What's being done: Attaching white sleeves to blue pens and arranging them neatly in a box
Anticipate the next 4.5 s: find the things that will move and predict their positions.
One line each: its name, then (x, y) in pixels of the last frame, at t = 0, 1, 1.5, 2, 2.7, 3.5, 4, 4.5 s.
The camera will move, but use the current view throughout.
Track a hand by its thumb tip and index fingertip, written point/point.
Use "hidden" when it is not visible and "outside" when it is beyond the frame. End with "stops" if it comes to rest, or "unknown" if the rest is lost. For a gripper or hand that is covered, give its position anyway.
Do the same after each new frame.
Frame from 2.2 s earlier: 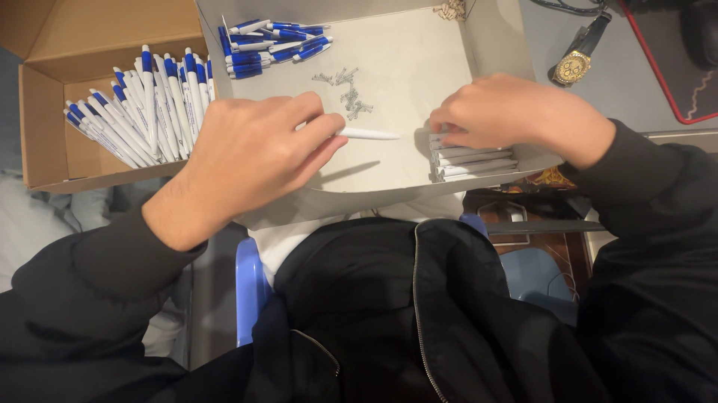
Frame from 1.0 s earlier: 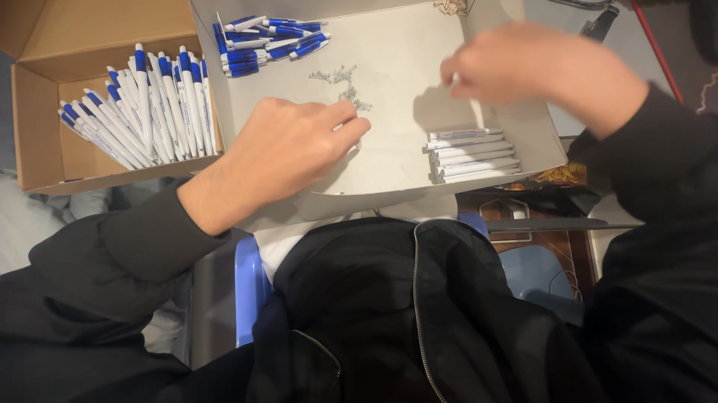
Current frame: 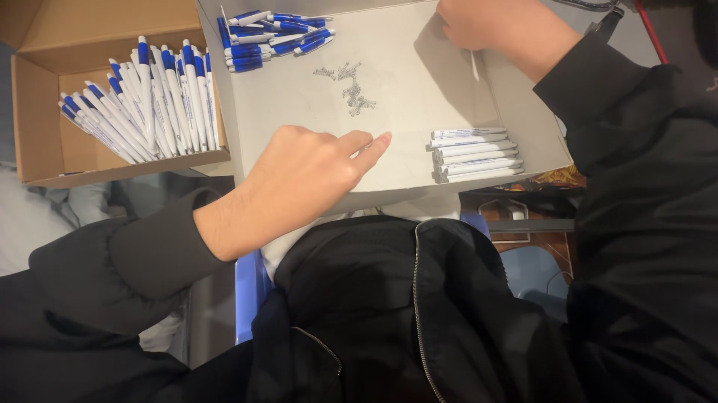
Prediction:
white pen barrel: (473, 62) hidden hidden hidden (404, 162) hidden hidden hidden
left hand: (317, 151)/(377, 133) (320, 134)/(346, 147) (340, 132)/(351, 147) (373, 148)/(370, 146) (375, 151)/(371, 149) (318, 127)/(313, 126) (270, 72)/(259, 67) (299, 72)/(289, 69)

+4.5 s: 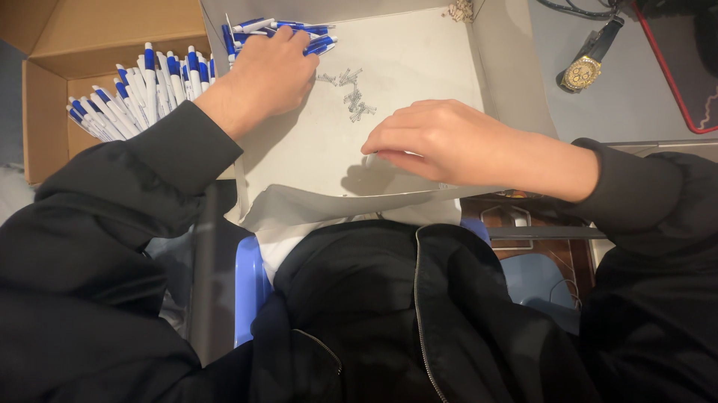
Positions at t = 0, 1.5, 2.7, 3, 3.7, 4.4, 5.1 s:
blue pen top with white clip: hidden hidden hidden (277, 77) (360, 204) (386, 195) (385, 194)
left hand: (302, 77)/(293, 74) (308, 85)/(293, 83) (293, 65)/(283, 66) (283, 85)/(269, 105) (348, 202)/(356, 188) (385, 199)/(392, 186) (386, 199)/(389, 186)
right hand: (382, 158)/(368, 152) (395, 134)/(369, 134) (428, 142)/(404, 135) (455, 159)/(428, 151) (444, 191)/(427, 180) (409, 196)/(399, 186) (403, 202)/(394, 181)

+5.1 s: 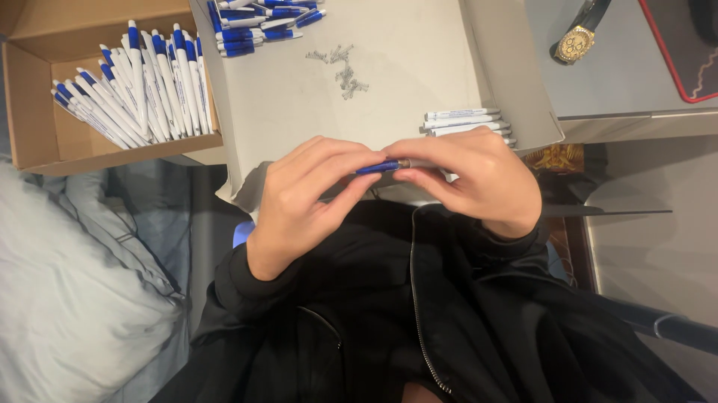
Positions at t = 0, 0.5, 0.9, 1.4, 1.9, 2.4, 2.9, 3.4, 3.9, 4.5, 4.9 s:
white pen barrel: (440, 169) (440, 170) (444, 176) (444, 174) (441, 173) (436, 172) (436, 175) (432, 176) (429, 178) (430, 182) (428, 184)
blue pen top with white clip: (377, 168) (376, 170) (372, 171) (374, 170) (374, 172) (379, 172) (379, 177) (379, 182) (377, 182) (376, 187) (376, 189)
left hand: (378, 173)/(380, 159) (380, 172)/(381, 163) (374, 175)/(373, 164) (376, 173)/(378, 164) (379, 176)/(378, 164) (380, 178)/(382, 167) (383, 179)/(384, 171) (385, 183)/(384, 177) (387, 182)/(385, 178) (395, 194)/(396, 182) (390, 187)/(387, 179)
right hand: (396, 177)/(387, 156) (395, 173)/(398, 165) (399, 176)/(400, 167) (398, 172)/(399, 166) (394, 176)/(397, 166) (390, 183)/(385, 156) (394, 187)/(385, 153) (394, 192)/(391, 156) (391, 192)/(387, 162) (390, 196)/(384, 161) (393, 204)/(387, 166)

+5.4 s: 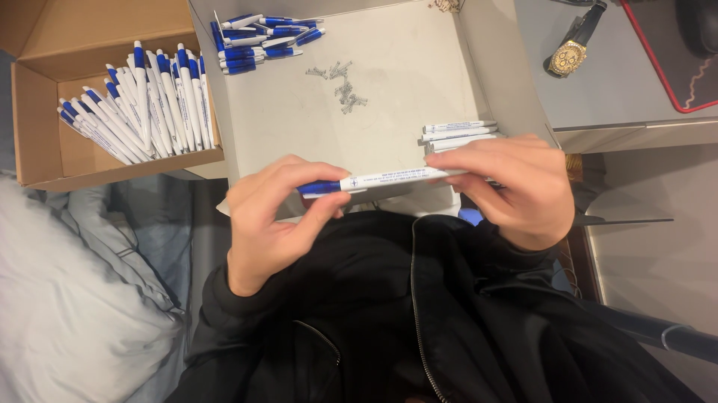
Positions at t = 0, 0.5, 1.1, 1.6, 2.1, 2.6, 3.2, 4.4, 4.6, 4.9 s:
white pen barrel: (406, 176) (407, 189) (408, 191) (409, 193) (412, 194) (413, 197) (417, 192) (411, 183) (412, 185) (415, 179)
blue pen top with white clip: (321, 188) (328, 205) (333, 208) (334, 209) (337, 210) (339, 209) (346, 205) (338, 198) (340, 198) (335, 191)
left hand: (348, 191)/(341, 179) (365, 209)/(370, 184) (369, 213)/(373, 187) (372, 215)/(375, 190) (373, 216)/(379, 191) (374, 215)/(381, 191) (375, 204)/(382, 186) (371, 197)/(378, 172) (372, 197)/(377, 173) (368, 190)/(369, 177)
right hand: (447, 163)/(435, 158) (439, 175)/(429, 170) (446, 189)/(431, 181) (450, 190)/(449, 183) (452, 196)/(462, 189) (457, 203)/(486, 196) (468, 197)/(467, 197) (449, 184)/(450, 182) (454, 188)/(465, 193) (457, 194)/(439, 169)

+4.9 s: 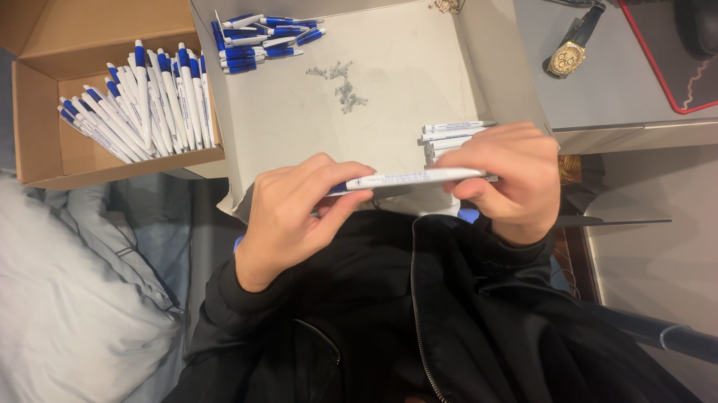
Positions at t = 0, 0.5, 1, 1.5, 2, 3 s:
blue pen top with white clip: (335, 188) (327, 181) (319, 185) (327, 182) (331, 185) (334, 186)
left hand: (369, 188)/(369, 175) (340, 179)/(360, 163) (335, 176)/(353, 156) (345, 181)/(358, 163) (356, 184)/(361, 168) (361, 189)/(363, 169)
right hand: (457, 191)/(439, 167) (436, 154)/(440, 153) (443, 154)/(442, 150) (444, 164)/(444, 151) (448, 166)/(446, 158) (459, 174)/(469, 196)

